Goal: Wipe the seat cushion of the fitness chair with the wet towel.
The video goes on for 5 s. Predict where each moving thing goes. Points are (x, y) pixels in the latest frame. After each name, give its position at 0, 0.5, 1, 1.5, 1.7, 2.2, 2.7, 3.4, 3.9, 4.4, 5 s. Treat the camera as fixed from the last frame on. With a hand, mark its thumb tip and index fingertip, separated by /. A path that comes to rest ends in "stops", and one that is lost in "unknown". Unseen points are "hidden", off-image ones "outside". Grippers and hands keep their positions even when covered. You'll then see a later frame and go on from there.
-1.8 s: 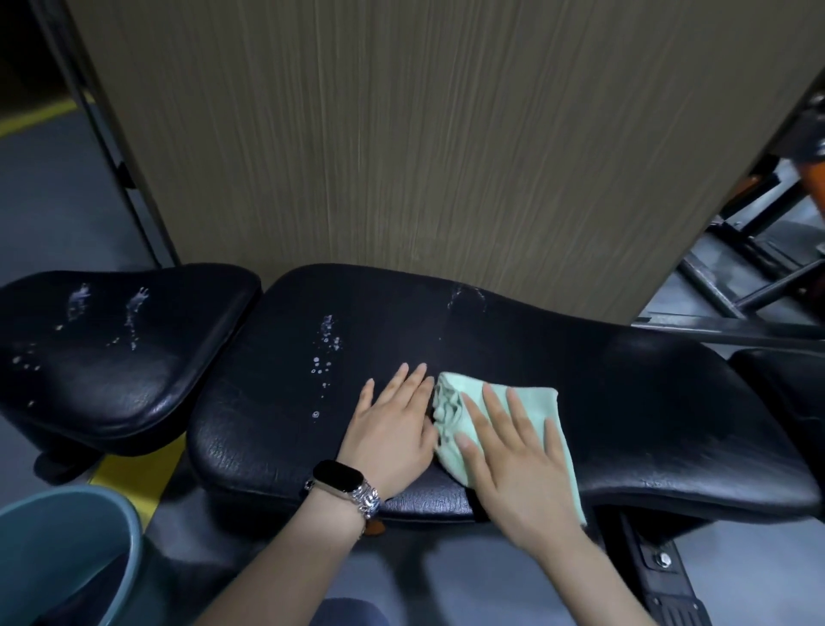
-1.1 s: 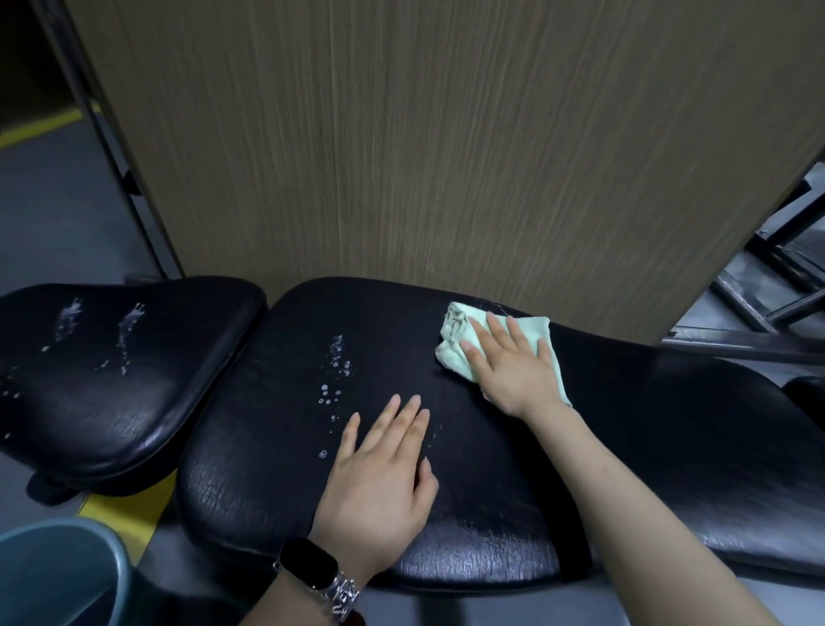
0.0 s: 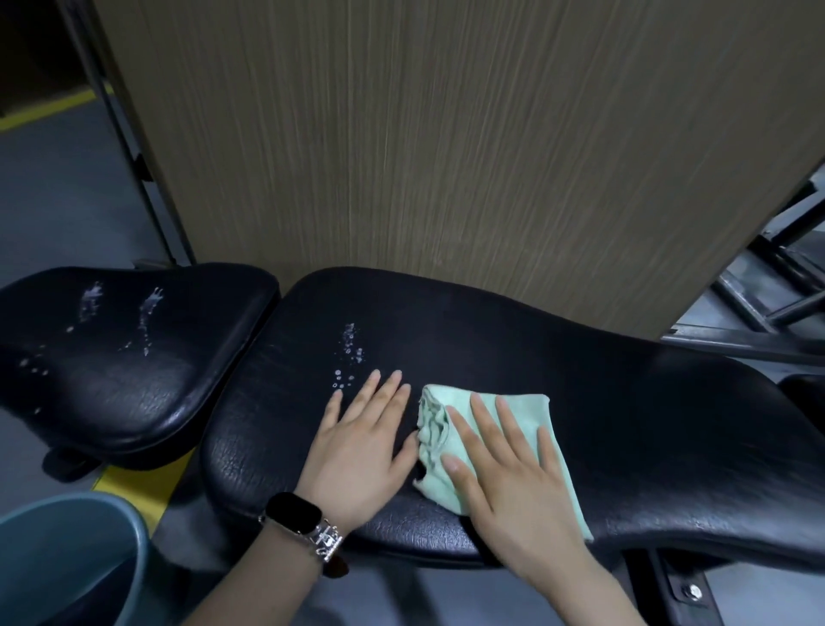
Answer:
light green towel: (492, 452) (447, 375) (434, 308) (415, 382) (411, 421) (382, 345) (364, 298) (348, 380) (335, 309) (326, 368) (295, 409)
left hand: (416, 429)/(408, 367) (370, 413)/(359, 351) (365, 409)/(357, 347) (367, 413)/(347, 348) (366, 446)/(333, 367) (349, 439)/(317, 344) (344, 440)/(314, 345) (341, 453)/(301, 339) (323, 424)/(290, 333) (287, 433)/(257, 338) (241, 418)/(242, 340)
right hand: (462, 460)/(447, 402) (407, 373)/(411, 335) (403, 297)/(414, 275) (376, 384)/(383, 338) (377, 428)/(371, 377) (347, 346)/(349, 310) (330, 296)/(341, 272) (300, 389)/(312, 346) (300, 308)/(309, 280) (281, 376)/(284, 334) (232, 419)/(255, 367)

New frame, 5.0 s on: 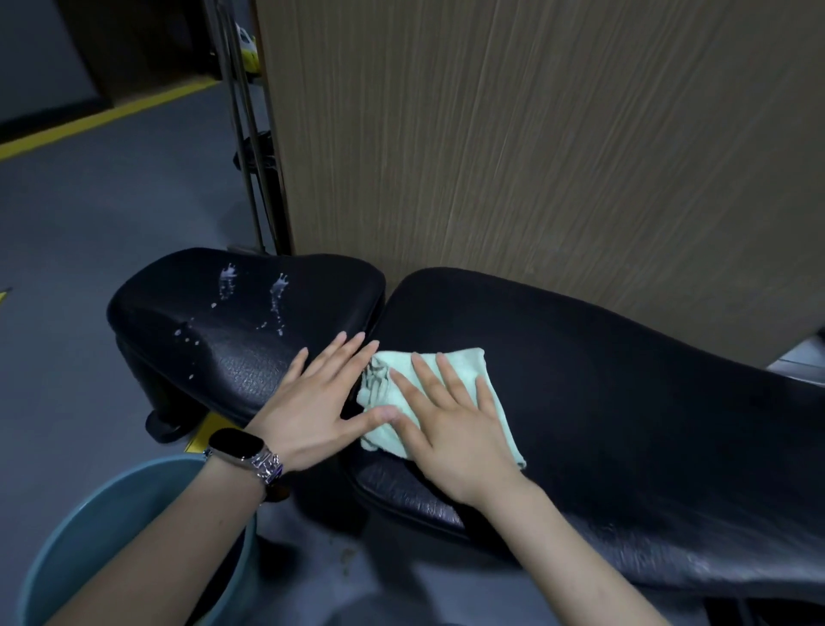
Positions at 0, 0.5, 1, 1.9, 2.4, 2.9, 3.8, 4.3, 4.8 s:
light green towel: (436, 405) (425, 378) (426, 468) (515, 488) (547, 456) (481, 356) (477, 309) (575, 342) (701, 373)
left hand: (393, 408)/(377, 332) (384, 391)/(367, 322) (383, 388)/(367, 326) (385, 385)/(365, 326) (395, 393)/(377, 329) (407, 395)/(409, 342) (448, 386)/(443, 332) (496, 410)/(487, 350) (495, 410)/(485, 352)
right hand: (389, 408)/(390, 360) (383, 379)/(387, 337) (381, 465)/(384, 428) (469, 479)/(468, 436) (511, 454)/(498, 391) (448, 348)/(453, 315) (450, 301)/(455, 276) (545, 333)/(546, 304) (670, 361)/(670, 334)

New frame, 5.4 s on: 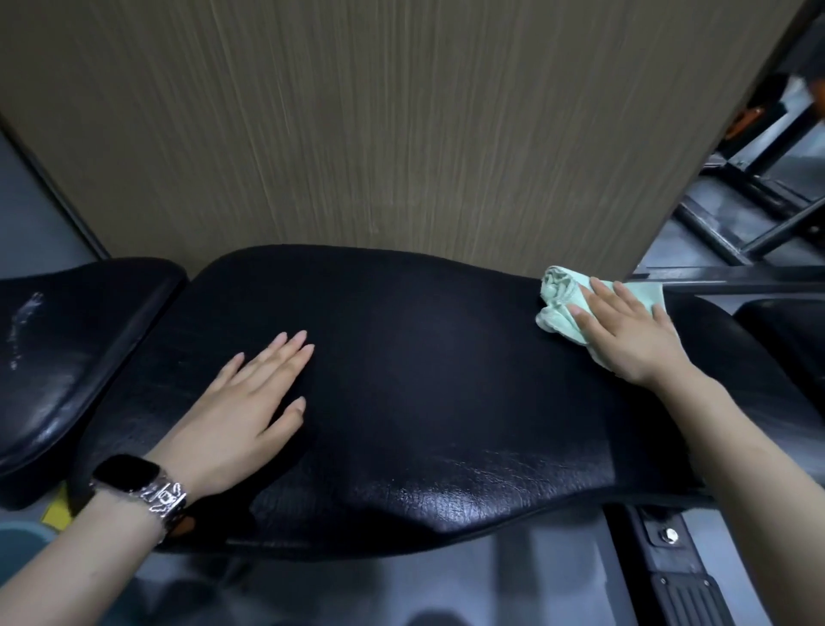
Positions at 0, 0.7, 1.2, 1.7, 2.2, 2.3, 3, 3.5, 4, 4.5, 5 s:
light green towel: (603, 316) (701, 335) (646, 347) (551, 351) (762, 403) (767, 408) (551, 363) (409, 338) (321, 338) (232, 345) (211, 353)
left hand: (298, 398)/(313, 336) (522, 422)/(523, 351) (538, 425)/(530, 350) (498, 429)/(488, 352) (487, 439)/(474, 355) (479, 444)/(467, 358) (371, 459)/(384, 382) (309, 456)/(335, 390) (244, 446)/(271, 391) (174, 469)/(200, 412) (155, 481)/(186, 419)
right hand: (575, 309)/(578, 281) (668, 321)/(675, 296) (603, 329)/(612, 298) (512, 346)/(511, 306) (718, 391)/(717, 354) (724, 396)/(727, 359) (506, 347)/(519, 311) (362, 334)/(377, 295) (270, 339)/(287, 299) (173, 352)/(197, 309) (149, 360)/(172, 318)

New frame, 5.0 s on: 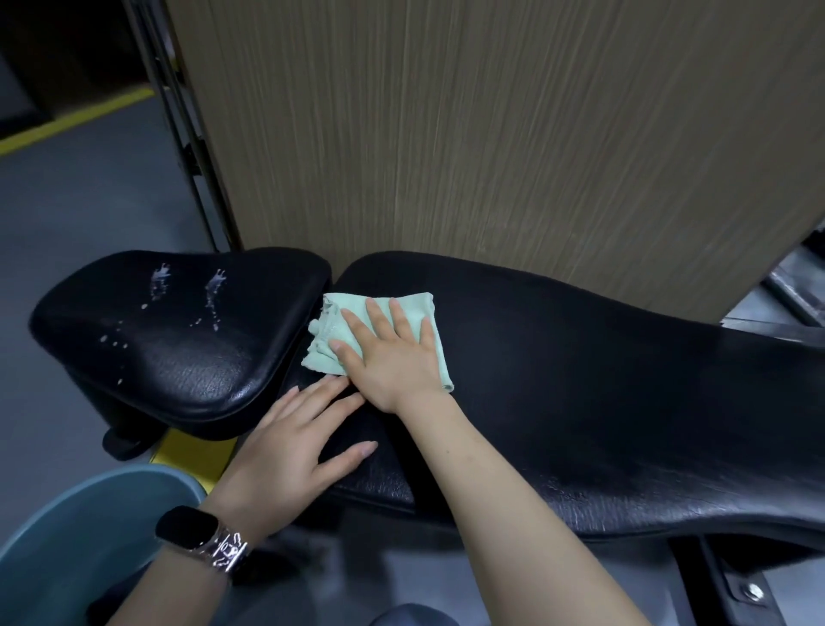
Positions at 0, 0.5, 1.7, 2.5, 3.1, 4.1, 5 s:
light green towel: (379, 339) (497, 392) (376, 440) (523, 449) (685, 459) (787, 464) outside
left hand: (374, 440)/(370, 394) (370, 450)/(367, 370) (378, 357)/(381, 336) (384, 363)/(379, 341) (384, 365)/(378, 341) (407, 364)/(368, 341) (527, 419)/(500, 363)
right hand: (337, 339)/(346, 305) (454, 386)/(459, 344) (317, 448)/(333, 430) (485, 450)/(477, 417) (666, 468)/(613, 389) (768, 465)/(725, 401) (822, 484)/(760, 410)

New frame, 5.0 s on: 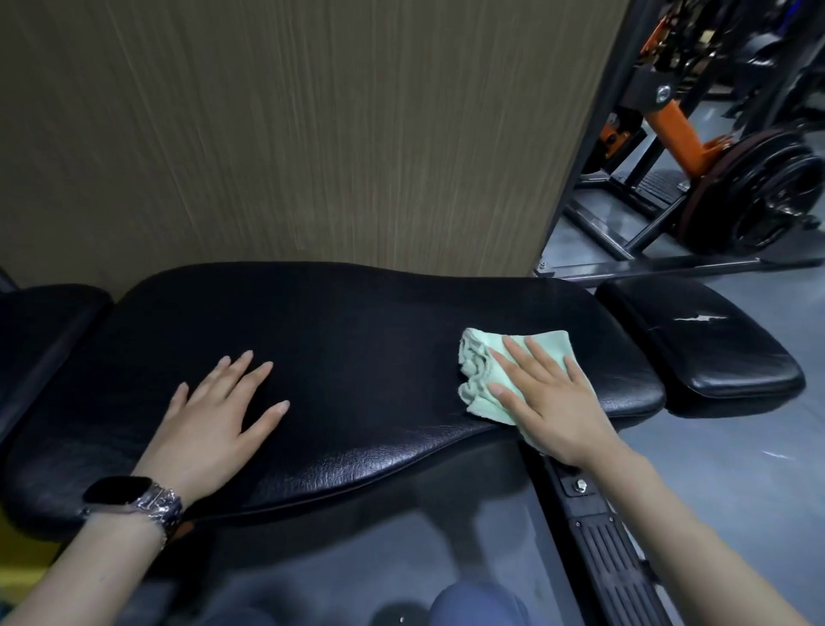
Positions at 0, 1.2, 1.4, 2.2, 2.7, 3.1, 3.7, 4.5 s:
light green towel: (522, 379) (574, 386) (606, 372) (566, 309) (542, 279) (518, 279) (526, 277) (446, 273)
left hand: (284, 401)/(270, 354) (417, 406)/(409, 352) (423, 403)/(410, 350) (509, 361)/(490, 331) (502, 366)/(482, 350) (504, 384)/(483, 348) (504, 386)/(484, 345) (453, 372)/(430, 343)
right hand: (501, 387)/(488, 340) (552, 393)/(539, 349) (586, 375)/(576, 334) (537, 311)/(535, 284) (531, 269)/(521, 261) (496, 268)/(488, 261) (518, 271)/(508, 247) (420, 266)/(417, 243)

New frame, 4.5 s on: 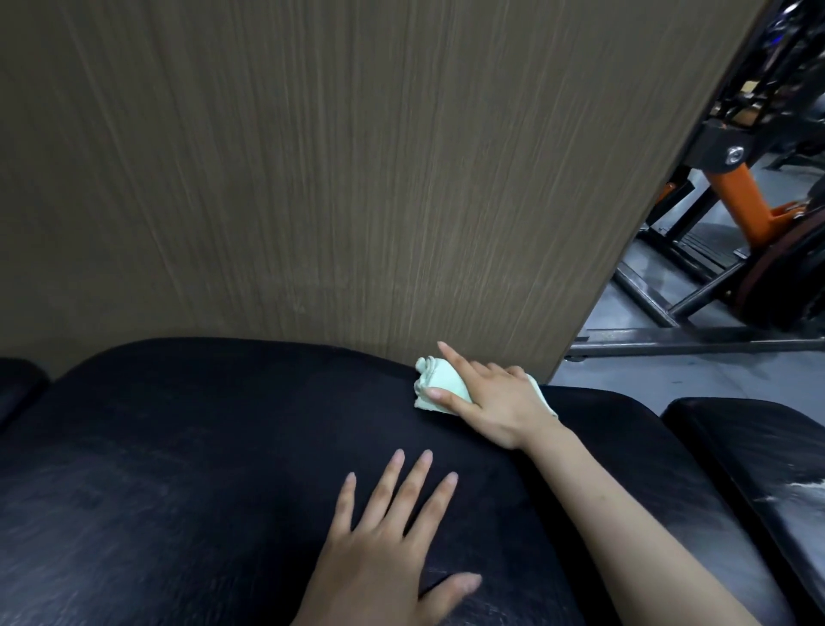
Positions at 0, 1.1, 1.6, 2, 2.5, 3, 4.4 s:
light green towel: (474, 390) (368, 370) (385, 374) (347, 363) (280, 358) (266, 355) (116, 359)
left hand: (476, 568)/(445, 493) (300, 526)/(293, 427) (273, 536)/(281, 429) (250, 551)/(263, 438) (257, 540)/(261, 455) (241, 537)/(250, 468) (220, 507)/(229, 429)
right hand: (439, 388)/(438, 336) (336, 356)/(347, 318) (364, 369)/(382, 329) (313, 352)/(330, 314) (246, 352)/(263, 310) (227, 346)/(244, 306) (61, 363)/(80, 314)

